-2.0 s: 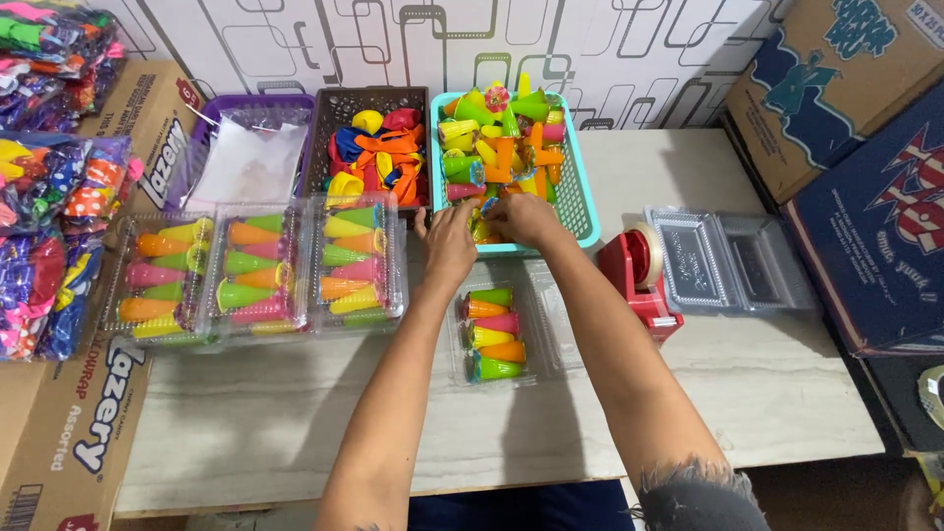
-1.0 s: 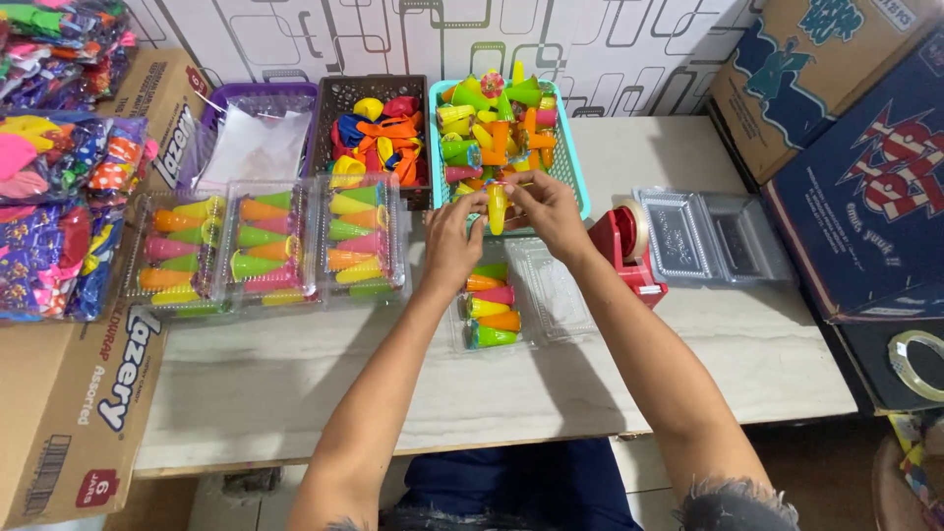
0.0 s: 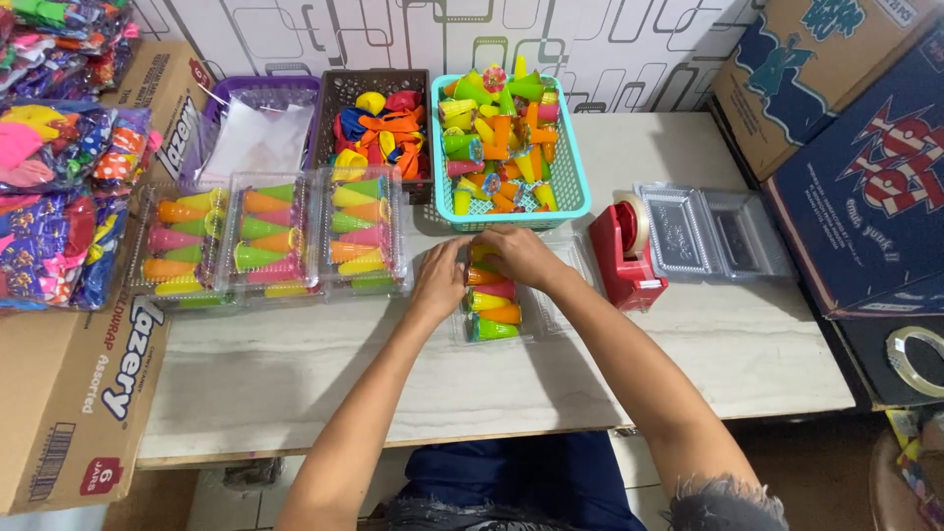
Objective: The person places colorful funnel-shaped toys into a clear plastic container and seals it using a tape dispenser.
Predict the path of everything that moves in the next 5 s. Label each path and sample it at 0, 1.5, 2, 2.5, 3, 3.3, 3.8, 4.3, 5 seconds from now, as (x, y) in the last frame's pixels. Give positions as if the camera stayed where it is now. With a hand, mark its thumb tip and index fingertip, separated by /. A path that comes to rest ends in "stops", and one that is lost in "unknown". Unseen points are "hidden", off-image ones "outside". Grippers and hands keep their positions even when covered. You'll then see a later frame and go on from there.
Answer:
yellow funnel-shaped toy: (481, 252) (490, 274) stops
left hand: (458, 269)/(469, 240) (483, 285)/(482, 257) (477, 279)/(477, 252) (490, 335)/(491, 320) (483, 317)/(487, 301) (485, 317)/(485, 306) (477, 272)/(477, 251) (458, 295)/(458, 263) (449, 319)/(437, 284)
right hand: (482, 254)/(476, 248) (498, 286)/(497, 256) (501, 286)/(503, 250) (514, 326)/(514, 302) (508, 317)/(508, 287) (507, 316)/(501, 291) (502, 277)/(496, 255) (535, 296)/(533, 272) (565, 298)/(568, 274)

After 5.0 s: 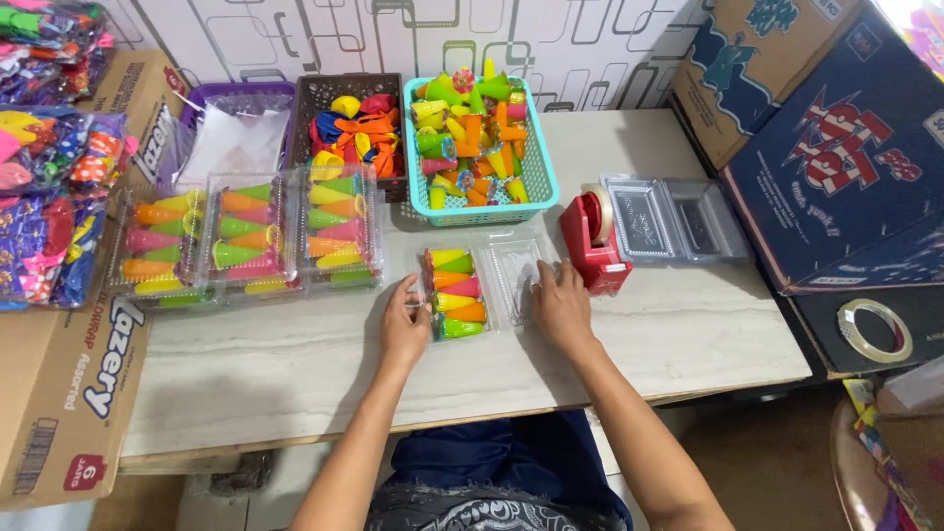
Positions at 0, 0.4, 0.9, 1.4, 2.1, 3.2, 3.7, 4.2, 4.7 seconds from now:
clear plastic clamshell container: (481, 289) (480, 291) (484, 297) (484, 295) (468, 301) (489, 286) (500, 278) stops
left hand: (427, 310)/(414, 277) (422, 309)/(413, 284) (431, 314)/(425, 295) (432, 310)/(420, 282) (433, 309)/(423, 289) (461, 299)/(446, 288) (476, 299)/(462, 292) (458, 301)/(452, 297) (460, 307)/(452, 302)
right hand: (538, 286)/(540, 263) (558, 272)/(552, 247) (561, 265)/(564, 247) (554, 258)/(552, 247) (489, 274)/(482, 262) (543, 299)/(551, 282) (548, 310)/(571, 278) (562, 298)/(580, 280) (562, 295)/(569, 285)

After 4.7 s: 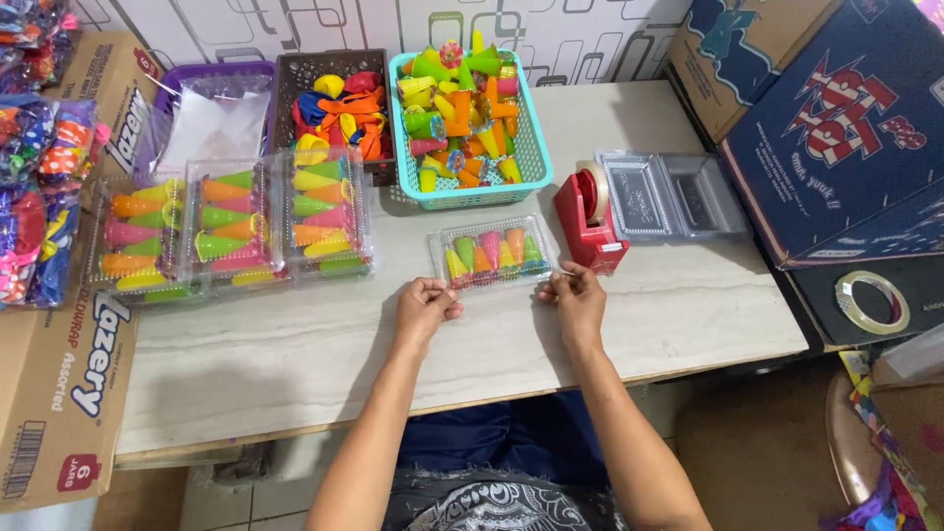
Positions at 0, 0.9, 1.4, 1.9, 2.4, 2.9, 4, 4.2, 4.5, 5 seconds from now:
clear plastic clamshell container: (493, 255) (492, 252) (488, 247) (486, 237) stops
left hand: (452, 291)/(445, 287) (447, 289)/(444, 285) (445, 286)/(440, 280) (445, 276)/(441, 269) stops
right hand: (556, 275)/(563, 266) (557, 273)/(559, 262) (551, 271)/(555, 255) (550, 260)/(551, 246) (550, 256)/(551, 243) (630, 248)/(629, 237) (610, 243)/(610, 224) (616, 238)/(617, 218) (616, 236)/(624, 208) (625, 237)/(629, 215)

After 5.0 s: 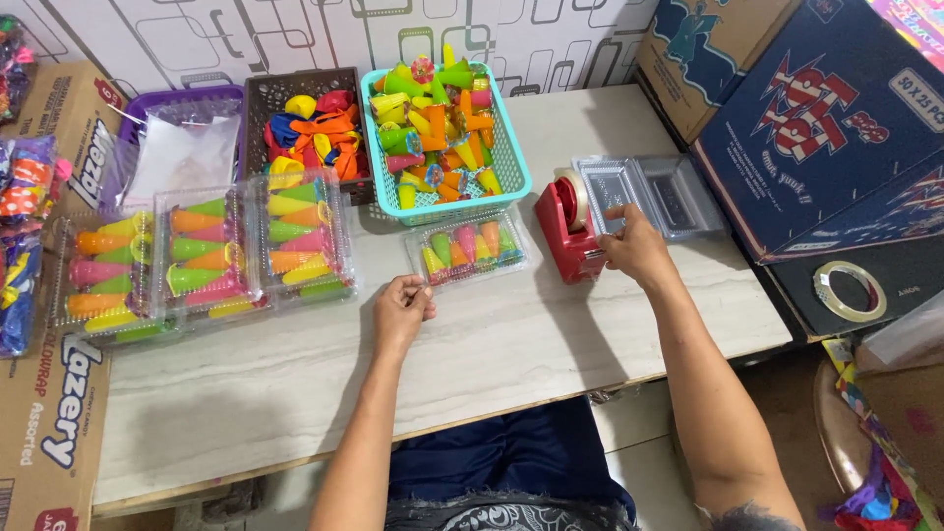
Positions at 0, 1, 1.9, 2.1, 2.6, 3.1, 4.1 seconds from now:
piece of clear tape: hidden hidden (599, 259) (600, 260) (571, 274) (465, 287) (467, 287)
right hand: (606, 242)/(609, 219) (604, 259)/(620, 239) (601, 261)/(613, 245) (602, 260)/(613, 244) (564, 280)/(577, 263) (465, 294)/(470, 272) (469, 295)/(474, 278)

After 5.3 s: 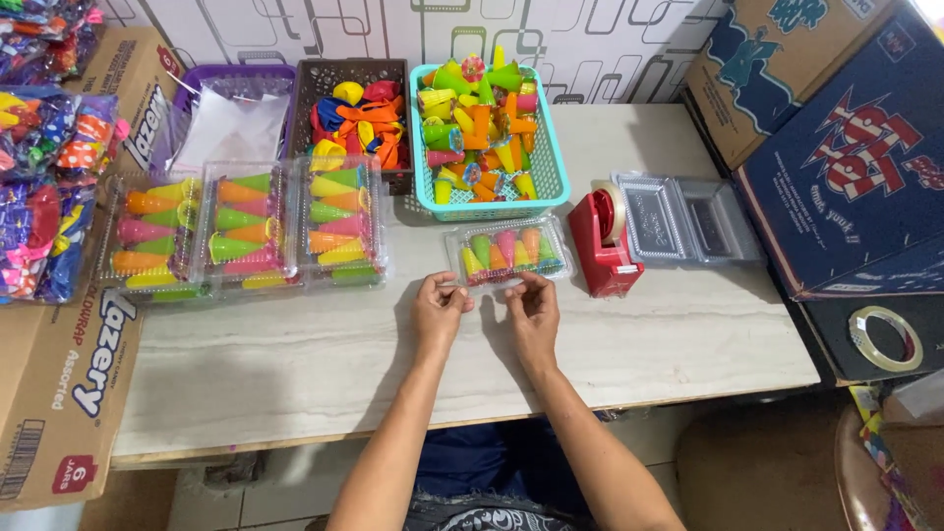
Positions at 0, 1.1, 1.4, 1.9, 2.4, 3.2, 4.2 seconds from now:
right hand: (506, 291)/(521, 276) (484, 293)/(496, 278) (485, 293)/(497, 281) (487, 292)/(497, 284) (489, 294)/(503, 291) (495, 294)/(501, 293) (501, 290)/(512, 289)

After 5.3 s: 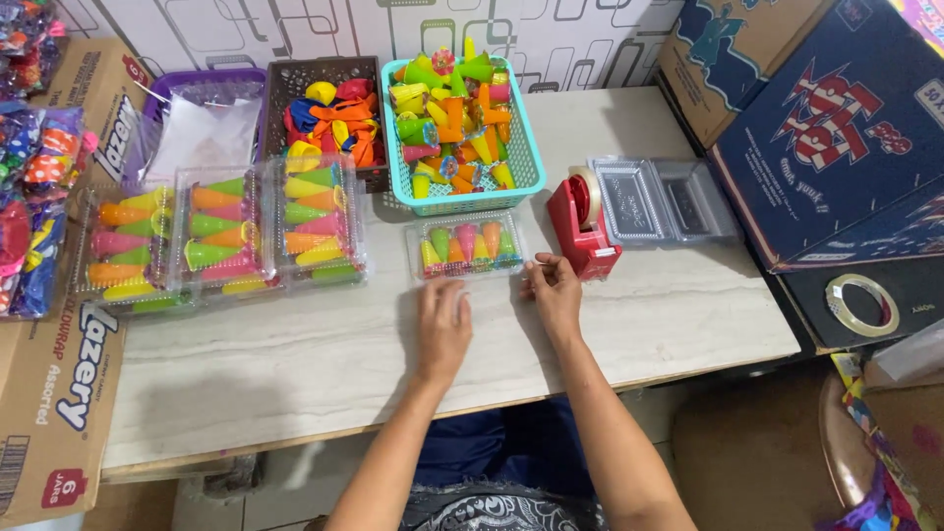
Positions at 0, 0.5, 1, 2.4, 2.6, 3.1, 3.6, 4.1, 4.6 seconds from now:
left hand: (465, 298)/(468, 284) (493, 287)/(494, 281) (501, 310)/(500, 278) stops
right hand: (529, 265)/(535, 259) (535, 265)/(538, 260) (623, 255)/(626, 249) (615, 245)/(614, 233) (610, 243)/(611, 236) (604, 248)/(606, 233) (615, 239)/(610, 229) (615, 253)/(623, 238) (612, 262)/(627, 256)

